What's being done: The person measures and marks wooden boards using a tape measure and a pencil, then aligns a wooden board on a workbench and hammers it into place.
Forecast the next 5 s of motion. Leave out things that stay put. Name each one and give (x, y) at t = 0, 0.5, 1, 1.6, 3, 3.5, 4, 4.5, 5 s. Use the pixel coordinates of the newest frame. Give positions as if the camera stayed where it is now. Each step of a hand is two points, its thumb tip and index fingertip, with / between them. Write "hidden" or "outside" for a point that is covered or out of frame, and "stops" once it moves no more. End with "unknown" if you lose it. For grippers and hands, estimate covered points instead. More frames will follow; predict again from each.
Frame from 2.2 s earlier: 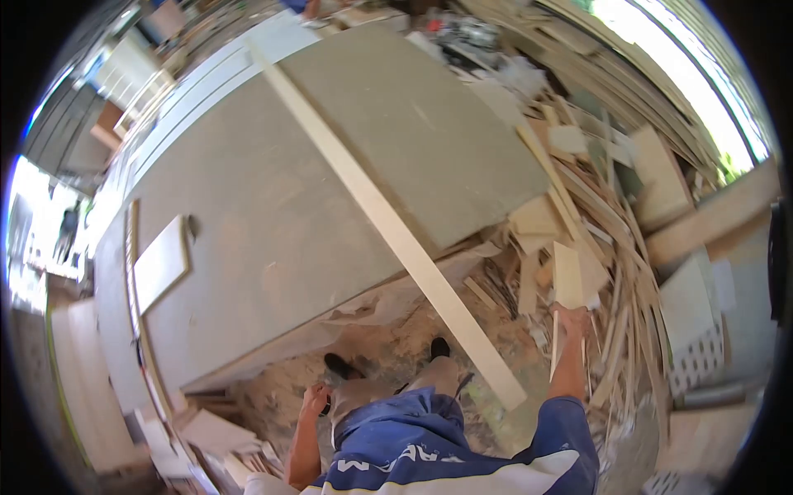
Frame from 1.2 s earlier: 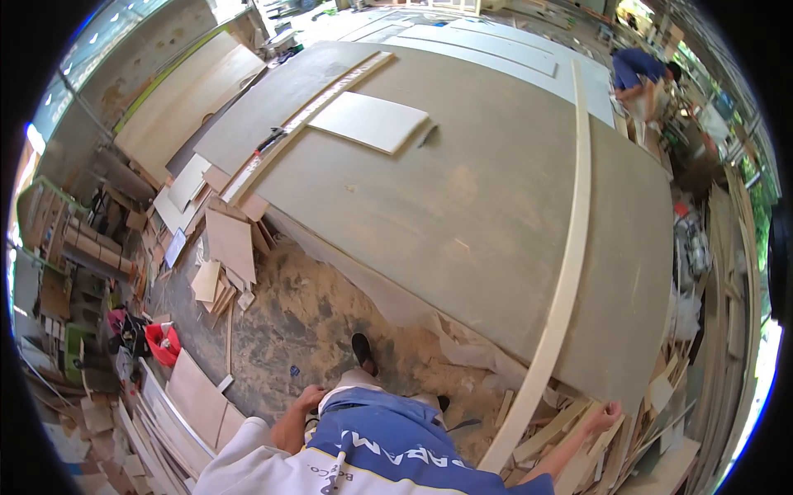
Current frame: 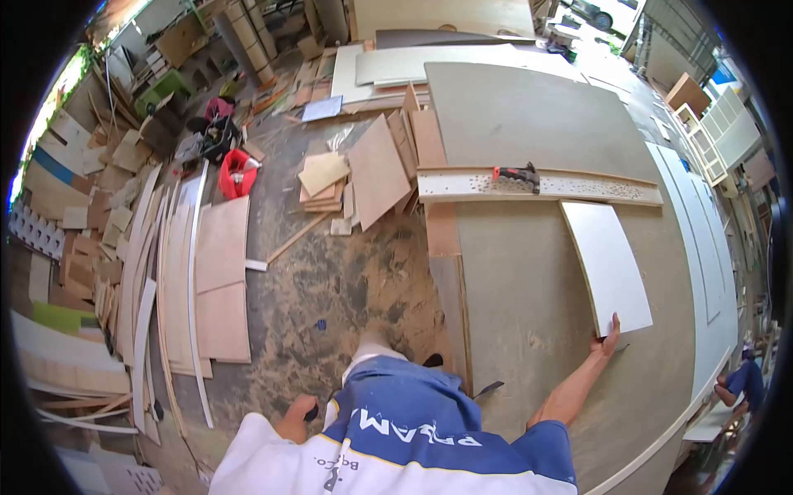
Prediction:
white rectangular panel: (607, 266) (629, 243) (360, 161) (357, 160) (378, 165) stops
claw hammer with red and black handle: (518, 176) (518, 176) (518, 176) (518, 176) (528, 189) (506, 228) (447, 285) (460, 250) (471, 238)
black and yellow tape measure: (311, 411) (306, 319) (291, 301) hidden (335, 171) (397, 154) (408, 136) (405, 176) hidden
left hand: (317, 405)/(317, 406) (311, 304)/(314, 308) (296, 289)/(298, 292) (272, 328)/(276, 333) (346, 162)/(352, 165) (413, 142)/(412, 140) (423, 130)/(424, 129) (423, 168)/(422, 171) (454, 203)/(468, 189)
right hand: (618, 317)/(611, 314) (637, 358)/(640, 347) (377, 175)/(383, 176) (363, 167)/(368, 167) (512, 177)/(523, 196) (496, 218)/(492, 231) (454, 275)/(447, 283) (455, 234)/(454, 252) (461, 222)/(459, 240)

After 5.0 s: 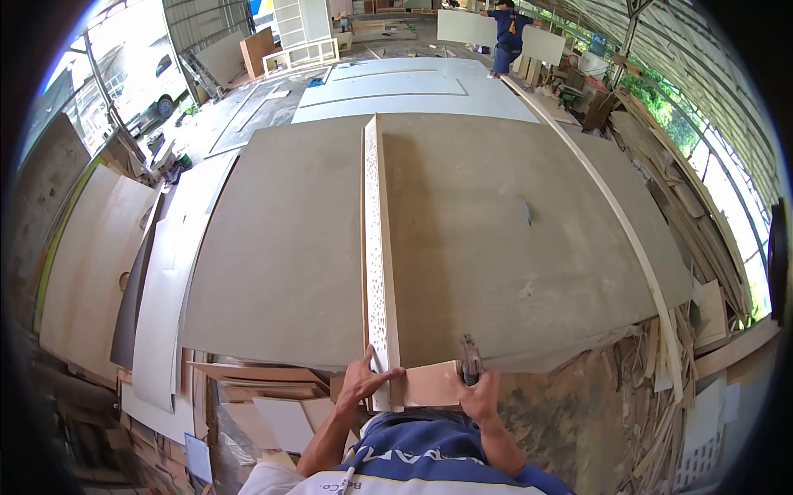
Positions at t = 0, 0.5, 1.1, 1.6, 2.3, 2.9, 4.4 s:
claw hammer with red and black handle: (470, 364) (554, 367) (571, 358) (565, 329) (530, 304) (494, 292) (474, 302)
T-shaped wooden guide with perforated white board: (378, 254) (469, 263) (485, 256) (482, 264) (486, 261) (479, 262) (471, 280)
black and yellow tape measure: hidden hidden (481, 395) hidden hidden (478, 403) (434, 443)
left hand: (402, 373)/(368, 350) (486, 375)/(465, 358) (504, 377)/(500, 373) (499, 379)/(496, 371) (492, 381)/(492, 376) (491, 383)/(491, 377) (452, 434)/(452, 421)
right hand: (450, 373)/(464, 375) (536, 380)/(548, 381) (558, 363)/(558, 364) (562, 322)/(560, 330) (532, 292)/(526, 298) (491, 284)/(489, 293) (475, 294)/(468, 304)

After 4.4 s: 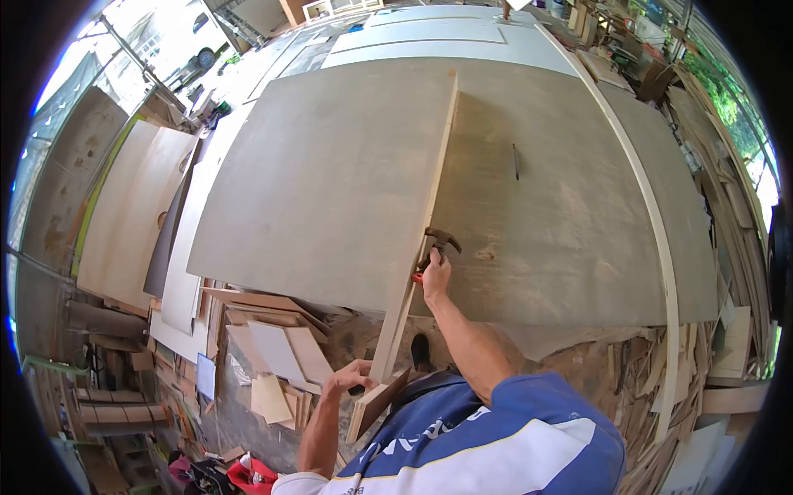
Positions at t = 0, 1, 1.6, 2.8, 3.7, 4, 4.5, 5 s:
claw hammer with red and black handle: (431, 254) (435, 237) (435, 242) (447, 187) (416, 216) (418, 213) (454, 192) (408, 162)
T-shaped wooden guide with perforated white board: (424, 229) (412, 229) (405, 225) (408, 257) (393, 231) (393, 240) (407, 243) (387, 214)
black and yellow tape measure: (357, 389) (344, 392) (338, 392) (315, 440) (309, 419) (307, 412) (300, 380) (325, 373)
left hand: (374, 385)/(385, 373) (361, 393)/(375, 380) (357, 392)/(370, 378) (326, 448)/(345, 434) (312, 429)/(326, 419) (312, 427)/(326, 415) (313, 389)/(327, 377) (345, 374)/(357, 360)
right hand: (432, 245)/(425, 255) (434, 228)/(428, 237) (437, 233)/(430, 240) (451, 176)/(444, 185) (385, 214)/(415, 225) (381, 225)/(417, 224) (424, 200)/(466, 203) (387, 175)/(421, 165)

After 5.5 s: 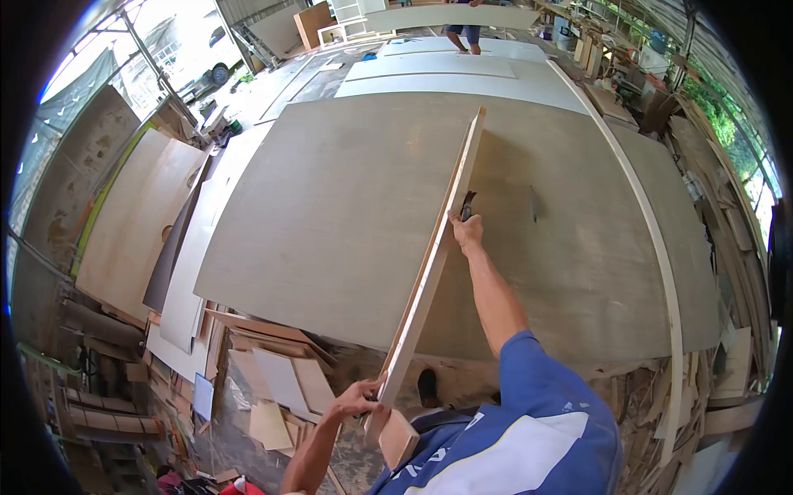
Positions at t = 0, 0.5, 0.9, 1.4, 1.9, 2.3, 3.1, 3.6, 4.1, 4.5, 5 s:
claw hammer with red and black handle: (466, 210) (586, 303) (603, 326) (604, 321) (602, 328) stops
T-shaped wooden guide with perforated white board: (436, 254) (495, 254) (513, 260) (526, 243) (526, 243) (526, 243) (513, 233) (513, 236) (513, 231) (506, 229) (503, 229)
black and yellow tape measure: (382, 400) (427, 386) (465, 372) (437, 357) (477, 341) (515, 340) (640, 333) (644, 325) (642, 323) (647, 327) (618, 292)
left hand: (383, 411)/(389, 381) (490, 390)/(454, 353) (494, 374)/(465, 349) (436, 318)/(432, 300) (476, 312)/(483, 309) (516, 323)/(519, 313) (496, 312)/(467, 296) (499, 320)/(460, 297) (498, 317)/(460, 297) (489, 316)/(453, 294) (502, 294)/(472, 274)
right hand: (447, 213)/(466, 220) (577, 305)/(580, 312) (595, 330)/(607, 330) (598, 330)/(612, 327) (552, 335)/(571, 318) (502, 355)/(524, 323) (634, 334)/(647, 322) (637, 325)/(654, 316) (636, 324)/(653, 314) (639, 325)/(654, 321) (615, 295)/(614, 288)

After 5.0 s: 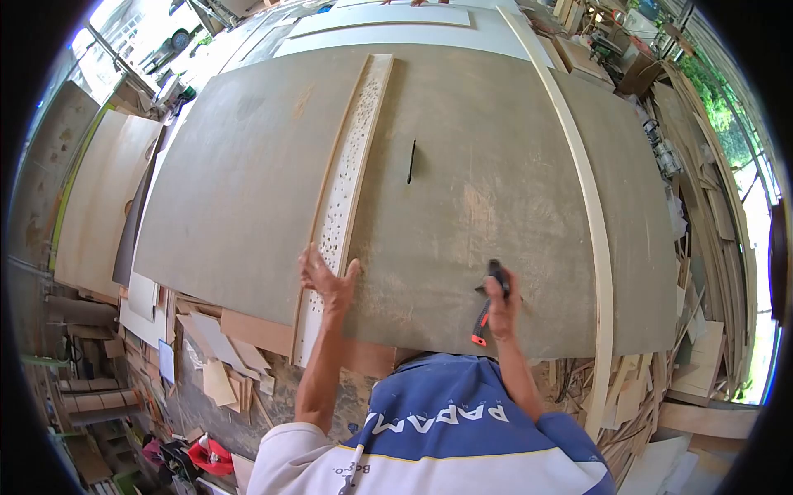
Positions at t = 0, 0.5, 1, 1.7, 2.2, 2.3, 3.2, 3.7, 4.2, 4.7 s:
T-shaped wooden guide with perforated white board: (343, 196) (343, 196) (343, 196) (340, 200) (337, 216) (336, 218) (349, 195) stops
black and yellow tape measure: (498, 277) (418, 244) (495, 201) (490, 189) (488, 189) (488, 189) (268, 173) (352, 226) (532, 313) (547, 333)
left hand: (355, 266)/(315, 246) (406, 242)/(405, 237) (358, 180)/(347, 173) (345, 300)/(299, 274) (341, 300)/(299, 275) (341, 300)/(299, 275) (345, 295)/(297, 276) (344, 294)/(297, 276) (339, 295)/(297, 273) (353, 298)/(309, 277)
right hand: (489, 280)/(496, 270) (406, 255)/(419, 230) (491, 201)/(492, 191) (485, 190)/(485, 180) (485, 188)/(485, 179) (485, 188)/(485, 179) (251, 161)/(262, 175) (339, 205)/(349, 220) (526, 303)/(530, 306) (545, 324)/(549, 327)

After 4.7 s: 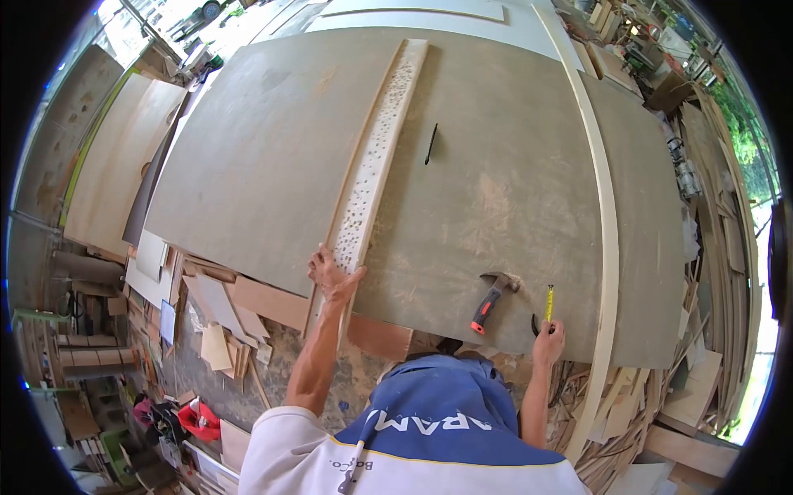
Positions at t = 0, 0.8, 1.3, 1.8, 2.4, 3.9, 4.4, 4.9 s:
claw hammer with red and black handle: (489, 301) (489, 301) (489, 301) (489, 301) (470, 268) (385, 187) (453, 274) (489, 297)
T-shaped wooden guide with perforated white board: (370, 173) (370, 173) (368, 167) (347, 175) (339, 210) (320, 220) (333, 196) (345, 195)
black and yellow tape measure: (549, 329) (553, 320) (554, 317) stops
left hand: (361, 271)/(320, 245) (367, 269)/(326, 244) (354, 266)/(319, 242) (304, 277)/(319, 282) (289, 353)/(303, 351) (274, 364)/(287, 358) (282, 305)/(294, 302) (321, 291)/(318, 278)
right hand: (547, 320)/(551, 324) (549, 315)/(561, 312) (550, 311)/(565, 305) (531, 303)/(555, 299) (481, 269)/(468, 268) (384, 176)/(382, 177) (452, 263)/(448, 264) (485, 295)/(489, 288)

